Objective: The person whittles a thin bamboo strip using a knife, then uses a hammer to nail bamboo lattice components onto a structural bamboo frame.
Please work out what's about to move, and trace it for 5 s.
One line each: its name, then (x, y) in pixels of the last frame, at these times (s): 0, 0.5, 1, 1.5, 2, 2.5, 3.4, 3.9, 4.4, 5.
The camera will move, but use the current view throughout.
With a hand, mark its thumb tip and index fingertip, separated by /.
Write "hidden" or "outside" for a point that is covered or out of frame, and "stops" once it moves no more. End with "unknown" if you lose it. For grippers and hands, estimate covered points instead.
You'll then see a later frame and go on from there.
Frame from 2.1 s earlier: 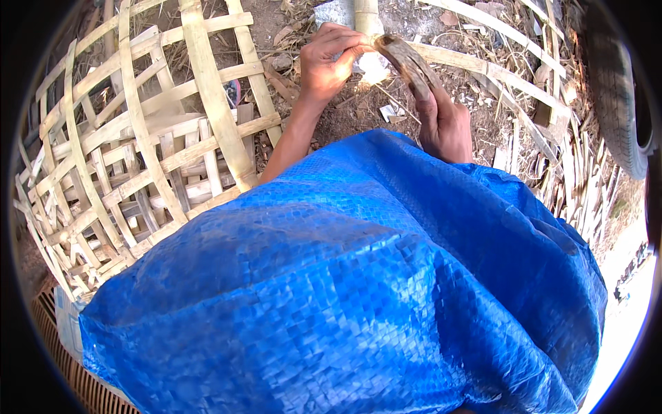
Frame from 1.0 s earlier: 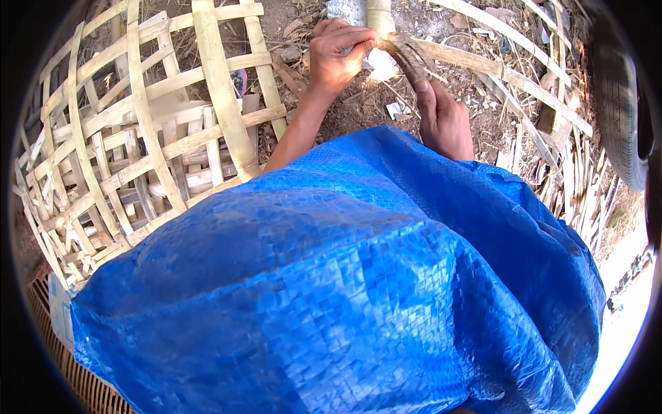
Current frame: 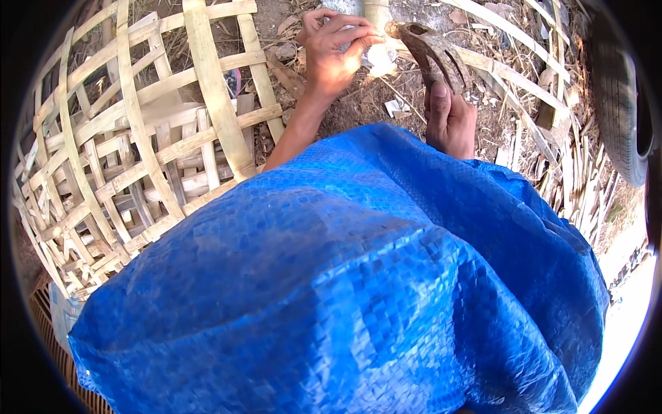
claw hammer: (434, 79) (426, 72) (456, 53) (463, 50) (420, 31) (454, 43) (443, 69) (442, 69) (425, 69) (427, 68)
bamboo strip: (480, 61) (482, 64) (491, 70) (498, 75) (491, 54) (511, 89) (482, 62) (486, 64) (477, 66) (479, 67)
right hand: (426, 78)/(423, 81) (427, 76)/(426, 95) (439, 51)/(451, 57) (442, 50)/(451, 55) (404, 27)/(423, 21) (433, 41)/(454, 44) (436, 67)/(440, 80) (435, 72)/(427, 89) (426, 67)/(428, 105) (430, 66)/(424, 103)

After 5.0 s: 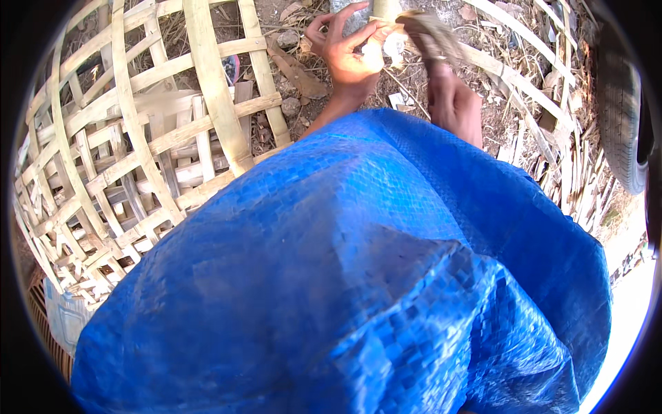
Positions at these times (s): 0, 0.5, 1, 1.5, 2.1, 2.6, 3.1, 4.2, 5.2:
claw hammer: (437, 60) (432, 59) (437, 58) (441, 49) (433, 59) (455, 81) (431, 62) (426, 28) (458, 42)
left hand: (385, 35)/(380, 26) (383, 32)/(381, 23) (379, 37)/(382, 22) (375, 40)/(372, 22) (381, 35)/(375, 18) stops
right hand: (441, 59)/(430, 96) (439, 59)/(431, 98) (445, 58)/(432, 97) (448, 49)/(439, 93) (440, 60)/(433, 96) (452, 80)/(456, 103) (442, 63)/(430, 93) (393, 30)/(407, 37) (460, 40)/(443, 79)

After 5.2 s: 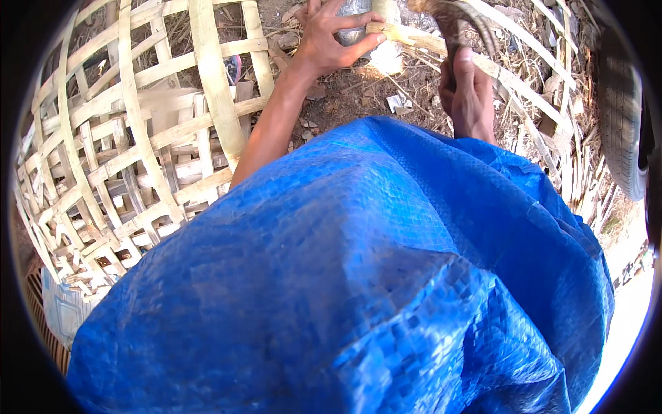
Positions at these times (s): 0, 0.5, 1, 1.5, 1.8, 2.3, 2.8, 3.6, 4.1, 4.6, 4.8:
claw hammer: (457, 46) (425, 59) (437, 65) (450, 66) (422, 60) (439, 66) (452, 60) (428, 13) (461, 34) (449, 69) (443, 70)
bamboo strip: (490, 66) (489, 66) (489, 69) (495, 68) (488, 69) (486, 69) (486, 65) (492, 72) (502, 73) (490, 64) (489, 61)
left hand: (377, 38)/(372, 19) (376, 38)/(374, 19) (379, 38)/(376, 20) (378, 36)/(375, 18) (374, 39)/(369, 22) (374, 38)/(372, 21) (373, 42)/(370, 24) (384, 44)/(377, 19) (389, 46)/(383, 22) stops
right hand: (459, 43)/(442, 82) (432, 67)/(429, 87) (442, 69)/(430, 95) (433, 68)/(426, 85) (432, 67)/(422, 87) (442, 72)/(424, 88) (415, 59)/(436, 69) (399, 25)/(422, 21) (435, 44)/(464, 53) (443, 66)/(433, 84) (443, 73)/(436, 90)

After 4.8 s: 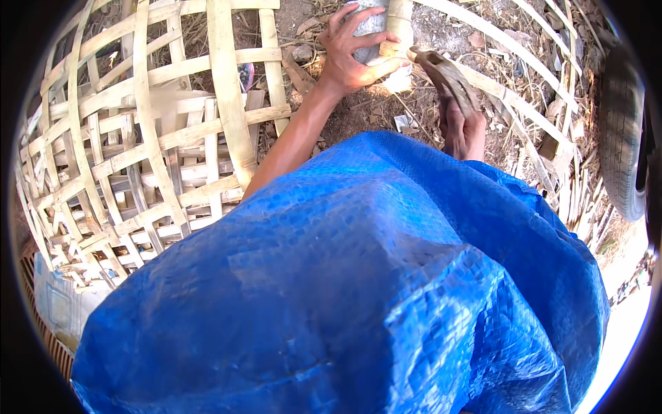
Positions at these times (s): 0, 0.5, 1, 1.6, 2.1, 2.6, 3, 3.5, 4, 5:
claw hammer: (449, 93) (442, 94) (457, 98) (445, 96) (463, 48) (460, 52) (459, 51) (459, 51) (484, 53) (426, 94)
bamboo strip: (492, 86) (488, 85) (491, 90) (489, 87) (504, 101) (505, 97) (502, 95) (504, 97) (486, 84) (480, 82)
left hand: (400, 64)/(397, 40) (397, 66)/(396, 40) (398, 63)/(396, 37) (395, 65)/(391, 41) (403, 64)/(395, 41) (396, 56)/(397, 50) (390, 54)/(394, 49) (400, 61)/(397, 55) (445, 120)/(452, 71) (446, 111)/(457, 71)
right hand: (448, 96)/(441, 112) (444, 94)/(436, 112) (444, 95)/(434, 97) (443, 99)/(434, 110) (431, 57)/(461, 73) (428, 56)/(458, 72) (428, 58)/(457, 72) (426, 56)/(458, 73) (465, 37)/(466, 66) (440, 101)/(427, 109)

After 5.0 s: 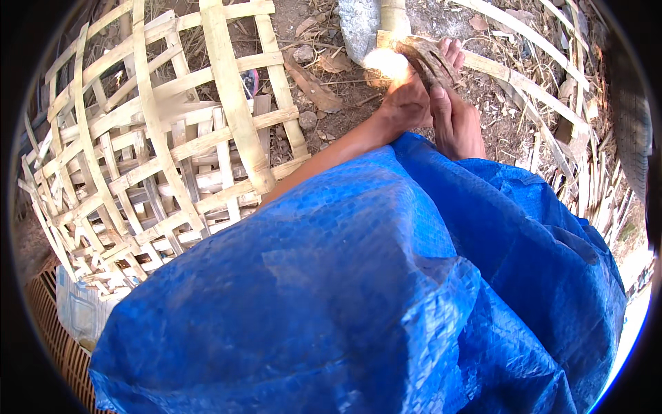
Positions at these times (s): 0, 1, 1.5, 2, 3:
claw hammer: (432, 83) (453, 81) (524, 80) (516, 64) (589, 88)
bamboo strip: (488, 66) (492, 67) (498, 68) (498, 65) (466, 44)
slatted bamboo frame: (513, 24) (513, 24) (513, 24) (513, 24) outside
left hand: (456, 99)/(463, 56) (449, 99)/(461, 61) (427, 58)/(396, 14) (408, 48)/(369, 12) outside
right hand: (447, 89)/(436, 99) (453, 86)/(444, 106) (504, 81)/(525, 77) (499, 66)/(518, 64) (572, 55)/(556, 70)

